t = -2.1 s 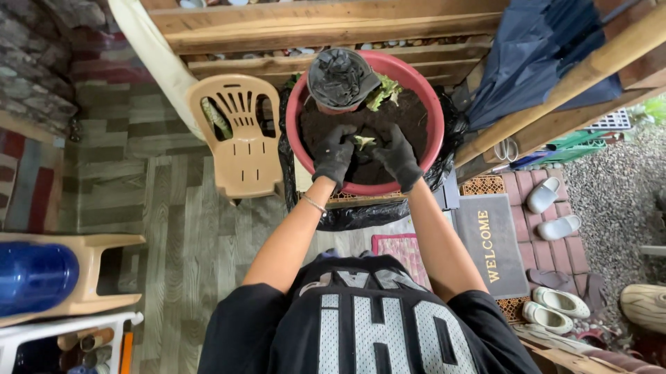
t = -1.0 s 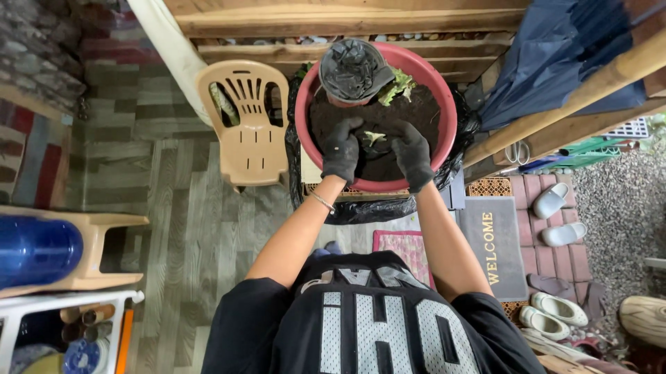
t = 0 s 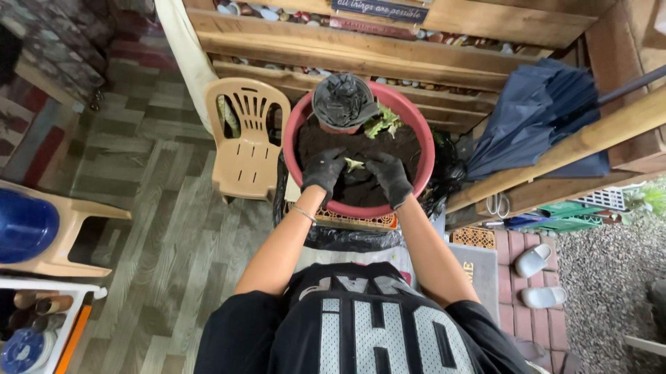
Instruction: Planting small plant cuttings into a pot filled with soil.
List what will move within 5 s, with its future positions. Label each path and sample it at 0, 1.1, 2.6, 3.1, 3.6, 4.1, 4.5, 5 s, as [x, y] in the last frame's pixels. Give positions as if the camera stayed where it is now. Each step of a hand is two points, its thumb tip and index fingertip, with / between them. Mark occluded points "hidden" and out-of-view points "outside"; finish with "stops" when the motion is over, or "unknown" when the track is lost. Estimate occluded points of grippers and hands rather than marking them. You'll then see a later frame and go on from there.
left hand: [345, 155]/[344, 147] [338, 153]/[336, 153] [340, 152]/[346, 145] [344, 158]/[352, 150] [350, 165]/[358, 155] [338, 155]/[344, 146] stops

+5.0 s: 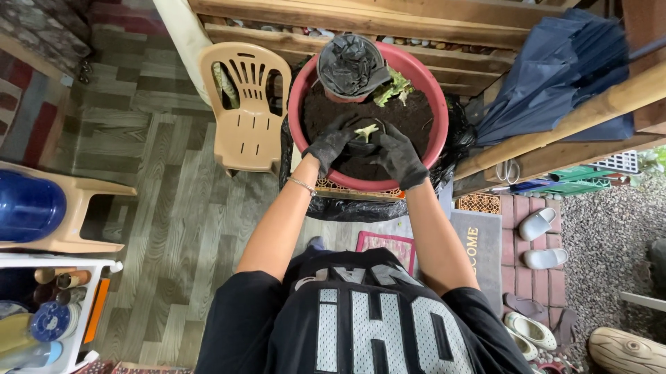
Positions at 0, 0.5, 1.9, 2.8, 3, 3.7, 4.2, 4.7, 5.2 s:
left hand: [354, 131]/[359, 115] [358, 137]/[367, 126] [343, 134]/[345, 129] [363, 132]/[361, 110] [362, 133]/[360, 110] [365, 137]/[352, 105] [331, 116]/[328, 107] [341, 122]/[339, 110] [346, 126]/[332, 116]
right hand: [378, 135]/[371, 119] [374, 140]/[367, 120] [379, 137]/[374, 127] [373, 136]/[379, 138] [386, 127]/[385, 124] [378, 162]/[386, 145] [386, 129]/[386, 118] [384, 109]/[382, 107] [365, 127]/[376, 116]

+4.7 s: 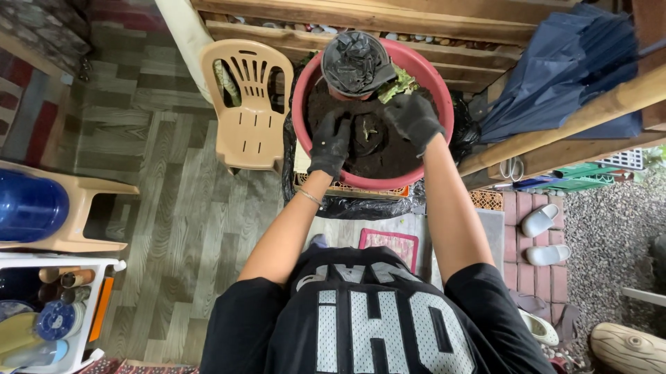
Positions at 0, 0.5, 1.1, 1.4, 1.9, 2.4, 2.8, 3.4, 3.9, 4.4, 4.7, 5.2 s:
left hand: [346, 122]/[343, 109] [350, 125]/[336, 116] [347, 120]/[342, 116] [337, 117]/[337, 110] [346, 118]/[345, 111] [357, 122]/[348, 113] [352, 118]/[351, 111] [349, 123]/[352, 113] [359, 130]/[352, 113] [359, 123]/[355, 117] [359, 125]/[354, 117] [352, 126]/[348, 118]
right hand: [389, 108]/[387, 107] [369, 127]/[381, 115] [379, 158]/[393, 131] [378, 167]/[379, 152] [373, 115]/[372, 107] [372, 140]/[372, 130] [367, 123]/[359, 116] [369, 128]/[370, 126] [369, 140]/[364, 127] [376, 133]/[372, 126] [371, 138]/[364, 123] [366, 131]/[362, 125]

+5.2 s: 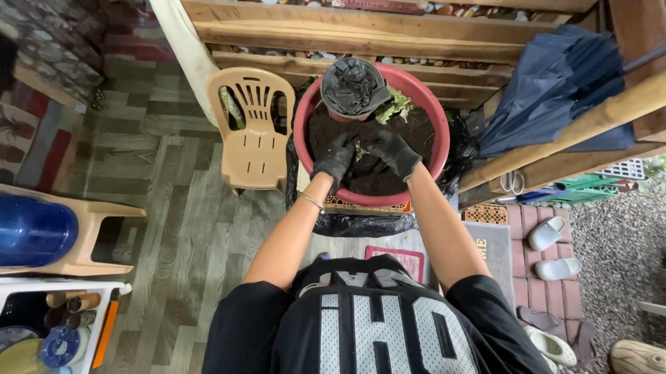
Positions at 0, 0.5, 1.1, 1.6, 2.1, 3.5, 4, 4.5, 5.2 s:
left hand: [354, 143]/[349, 136] [353, 139]/[351, 135] [351, 150]/[345, 133] [354, 156]/[344, 134] [351, 138]/[350, 136] [341, 148]/[339, 145] [349, 144]/[342, 133] [354, 137]/[351, 135] [355, 145]/[353, 133]

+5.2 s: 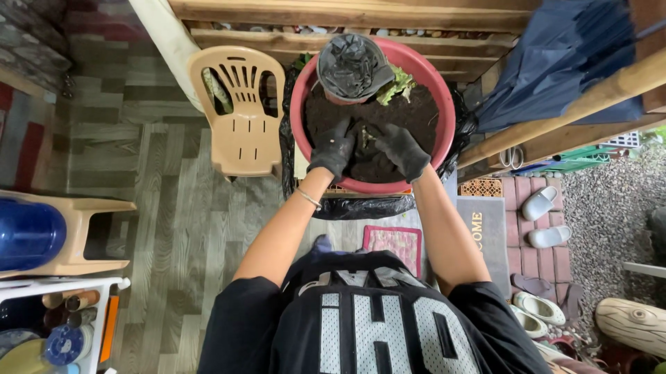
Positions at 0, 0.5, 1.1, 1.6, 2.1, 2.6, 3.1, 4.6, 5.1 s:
left hand: [355, 131]/[351, 118] [351, 123]/[348, 113] [359, 133]/[360, 120] [358, 130]/[354, 125] [362, 131]/[360, 119] [363, 136]/[358, 119] [362, 144]/[359, 120] [370, 139]/[370, 126] [357, 126]/[362, 130]
right hand: [376, 143]/[369, 129] [387, 136]/[385, 127] [383, 156]/[393, 132] [393, 150]/[392, 136] [384, 140]/[386, 136] [384, 143]/[383, 139] [373, 146]/[381, 136] [384, 135]/[393, 131] [384, 134]/[386, 127]

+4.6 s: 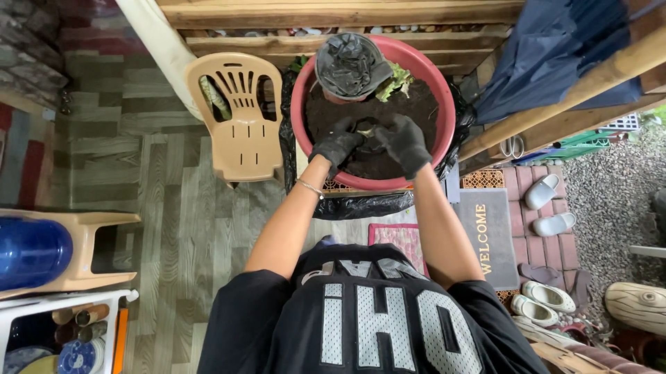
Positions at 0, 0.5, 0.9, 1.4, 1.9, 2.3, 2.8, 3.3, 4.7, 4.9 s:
small black nursery bag with soil and a plant cutting: [368, 136] [369, 137] [365, 139] [363, 142] [363, 139] [363, 138] [361, 138] [362, 136] [358, 155] [357, 152]
left hand: [362, 136]/[362, 123] [349, 124]/[355, 128] [358, 118]/[359, 118] [356, 121]/[360, 121] [358, 136]/[349, 128] [350, 134]/[350, 124] [352, 135]/[348, 127] [355, 139]/[347, 124] [347, 135]/[345, 135] [333, 148]/[330, 146]
right hand: [376, 131]/[385, 127] [376, 130]/[378, 123] [377, 133]/[375, 125] [380, 135]/[376, 127] [368, 142]/[376, 128] [379, 138]/[373, 127] [373, 143]/[369, 133] [377, 142]/[377, 133] [368, 149]/[361, 143] [369, 150]/[361, 145]

